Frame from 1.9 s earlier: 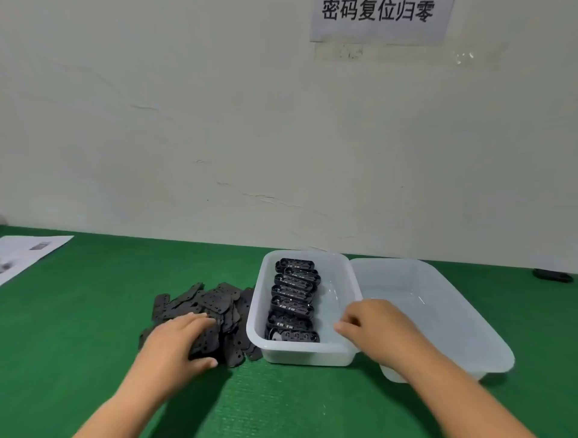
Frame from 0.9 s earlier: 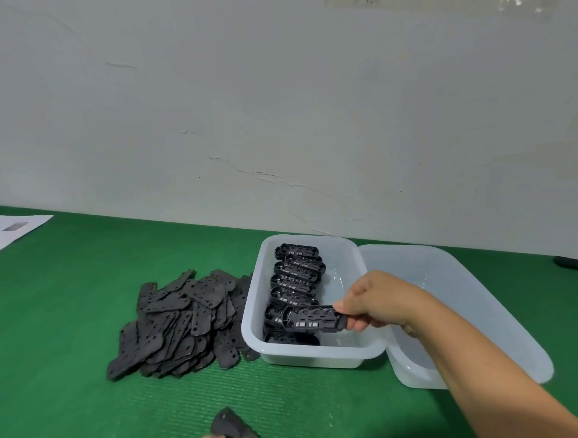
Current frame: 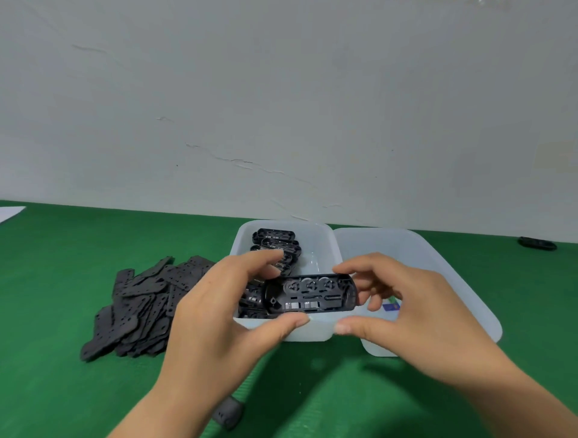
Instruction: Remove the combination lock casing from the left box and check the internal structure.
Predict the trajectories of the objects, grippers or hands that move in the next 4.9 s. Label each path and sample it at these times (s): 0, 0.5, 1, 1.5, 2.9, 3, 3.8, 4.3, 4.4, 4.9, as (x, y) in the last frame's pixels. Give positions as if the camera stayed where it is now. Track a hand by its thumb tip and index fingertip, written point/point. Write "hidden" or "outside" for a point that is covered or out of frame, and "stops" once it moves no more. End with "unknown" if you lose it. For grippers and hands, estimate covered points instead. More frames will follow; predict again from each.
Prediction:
black combination lock casing: (310, 294) (317, 292) (313, 302) (311, 305) (294, 314) (294, 314) (290, 318) stops
left hand: (308, 317)/(287, 251) (312, 326)/(281, 228) (309, 328)/(282, 227) (306, 333)/(284, 229) (293, 346)/(302, 283) (293, 345)/(302, 282) (291, 342)/(286, 233) (291, 340)/(284, 234) stops
right hand: (331, 337)/(329, 275) (349, 329)/(342, 265) (344, 338)/(337, 288) (343, 340)/(333, 287) (329, 347)/(318, 289) (328, 346)/(317, 284) (324, 349)/(314, 285) (320, 350)/(310, 278) (320, 350)/(309, 278) (322, 346)/(310, 278)

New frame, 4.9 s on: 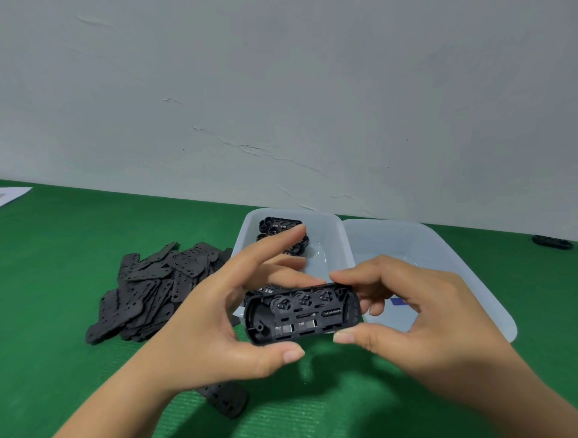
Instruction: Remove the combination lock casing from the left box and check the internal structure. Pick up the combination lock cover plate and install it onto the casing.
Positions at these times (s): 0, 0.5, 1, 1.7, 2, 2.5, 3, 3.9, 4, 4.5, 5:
black combination lock casing: (303, 313) (306, 314) (305, 316) (307, 384) (303, 384) (305, 387) stops
flat black cover plate: (222, 396) (222, 396) (222, 396) (217, 394) (213, 380) (281, 346) (298, 341) (307, 382) (308, 383) (306, 384) (307, 372)
left hand: (302, 335)/(295, 222) (304, 337)/(297, 223) (305, 341)/(291, 229) (202, 407)/(215, 368) (200, 401)/(201, 359) (265, 324)/(258, 347) (281, 331)/(273, 356) (301, 423)/(300, 346) (297, 414)/(299, 348) (293, 407)/(296, 355) (293, 412)/(300, 361)
right hand: (338, 342)/(326, 270) (339, 343)/(327, 271) (337, 346)/(327, 297) (315, 401)/(313, 358) (283, 402)/(281, 350) (293, 345)/(288, 338) (332, 318)/(320, 315) (325, 376)/(326, 379) (323, 379)/(323, 380) (321, 380)/(322, 379) (332, 370)/(336, 375)

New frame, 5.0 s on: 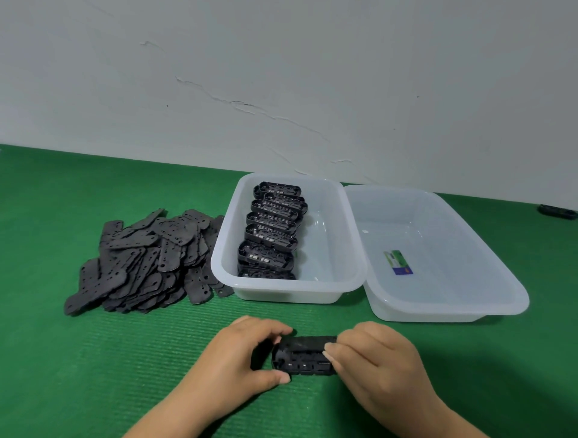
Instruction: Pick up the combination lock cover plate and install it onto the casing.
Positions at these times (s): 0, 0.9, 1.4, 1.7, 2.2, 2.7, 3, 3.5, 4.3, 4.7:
black combination lock casing: (305, 360) (305, 360) (308, 356) (307, 350) (303, 346) (312, 301) (332, 299) (343, 295) (339, 308) (337, 306)
left hand: (291, 383)/(299, 332) (293, 382)/(298, 341) (306, 383)/(297, 354) (300, 353)/(287, 360) (300, 366)/(295, 351) (294, 290)/(311, 275) (336, 338)/(335, 267) (333, 310)/(343, 252) (327, 324)/(337, 260) (326, 324)/(338, 259)
right hand: (333, 341)/(337, 346) (321, 351)/(329, 362) (312, 373)/(320, 360) (308, 348)/(319, 353) (309, 354)/(309, 347) (348, 298)/(320, 273) (388, 308)/(346, 267) (419, 317)/(367, 264) (404, 324)/(363, 276) (404, 322)/(362, 277)

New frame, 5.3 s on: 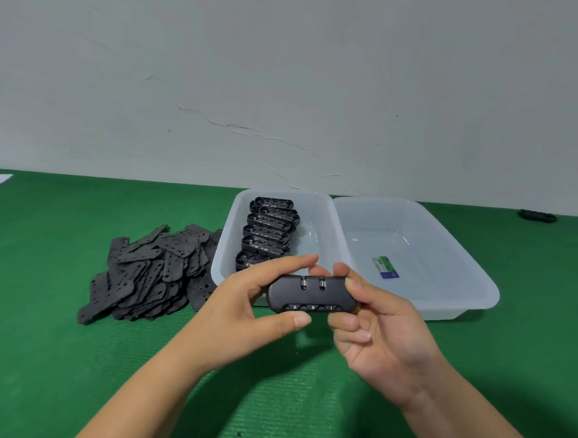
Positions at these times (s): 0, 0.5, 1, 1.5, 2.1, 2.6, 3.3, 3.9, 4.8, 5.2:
left hand: (310, 316)/(318, 253) (313, 321)/(321, 255) (315, 317)/(325, 256) (317, 318)/(327, 256) (326, 312)/(332, 266) (327, 318)/(324, 278) (339, 324)/(335, 273) (334, 319)/(334, 271) (321, 311)/(328, 274) (324, 313)/(324, 276)
right hand: (360, 302)/(335, 271) (368, 308)/(340, 276) (371, 307)/(342, 274) (353, 296)/(341, 279) (349, 294)/(339, 276) (346, 296)/(332, 279) (344, 298)/(328, 284) stops

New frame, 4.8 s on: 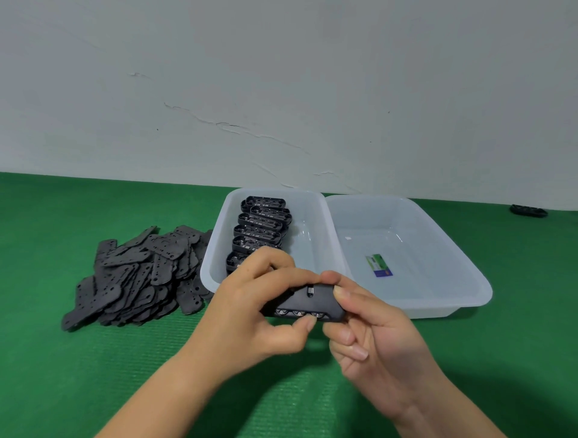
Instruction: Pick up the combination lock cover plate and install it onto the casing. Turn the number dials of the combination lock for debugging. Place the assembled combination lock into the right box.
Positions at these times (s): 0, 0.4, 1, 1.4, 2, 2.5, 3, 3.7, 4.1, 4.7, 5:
black combination lock casing: (302, 303) (302, 302) (303, 304) (305, 306) (314, 293) (379, 236) (385, 288) (387, 292) (387, 292) hidden hidden
black combination lock casing: (238, 261) (238, 261) (238, 261) (238, 261) (238, 261) (238, 261) (238, 261) (259, 257) (254, 259) (282, 269) (293, 271)
left hand: (312, 313)/(319, 275) (315, 315)/(315, 277) (316, 311)/(316, 277) (316, 313)/(315, 282) (300, 310)/(295, 258) (254, 291)/(258, 290) (252, 291)/(251, 281) (248, 290)/(252, 282) (246, 291)/(251, 283) (283, 314)/(258, 238) (287, 320)/(269, 235)
right hand: (337, 298)/(317, 282) (336, 296)/(320, 284) (337, 299)/(321, 286) (337, 301)/(321, 288) (345, 289)/(326, 275) (402, 235)/(396, 224) (393, 278)/(391, 281) (258, 262)/(280, 248) (257, 256)/(279, 249) (303, 309)/(312, 278) (310, 310)/(320, 278)

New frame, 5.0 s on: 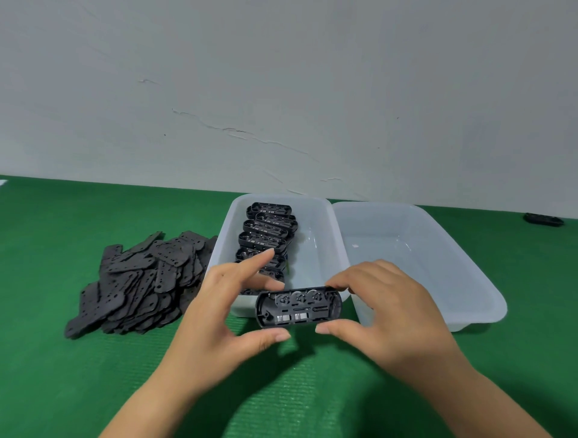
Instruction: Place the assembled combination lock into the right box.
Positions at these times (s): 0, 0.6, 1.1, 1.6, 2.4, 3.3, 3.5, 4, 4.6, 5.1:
black combination lock casing: (299, 306) (297, 319) (295, 320) (297, 321) (297, 321) (298, 325) (299, 325) (298, 326) stops
left hand: (292, 337)/(274, 247) (297, 342)/(285, 249) (294, 339)/(280, 245) (297, 341)/(281, 244) stops
right hand: (316, 326)/(327, 292) (317, 336)/(328, 299) (317, 336)/(328, 300) (318, 338)/(329, 300) (317, 337)/(327, 299) (319, 339)/(328, 302) stops

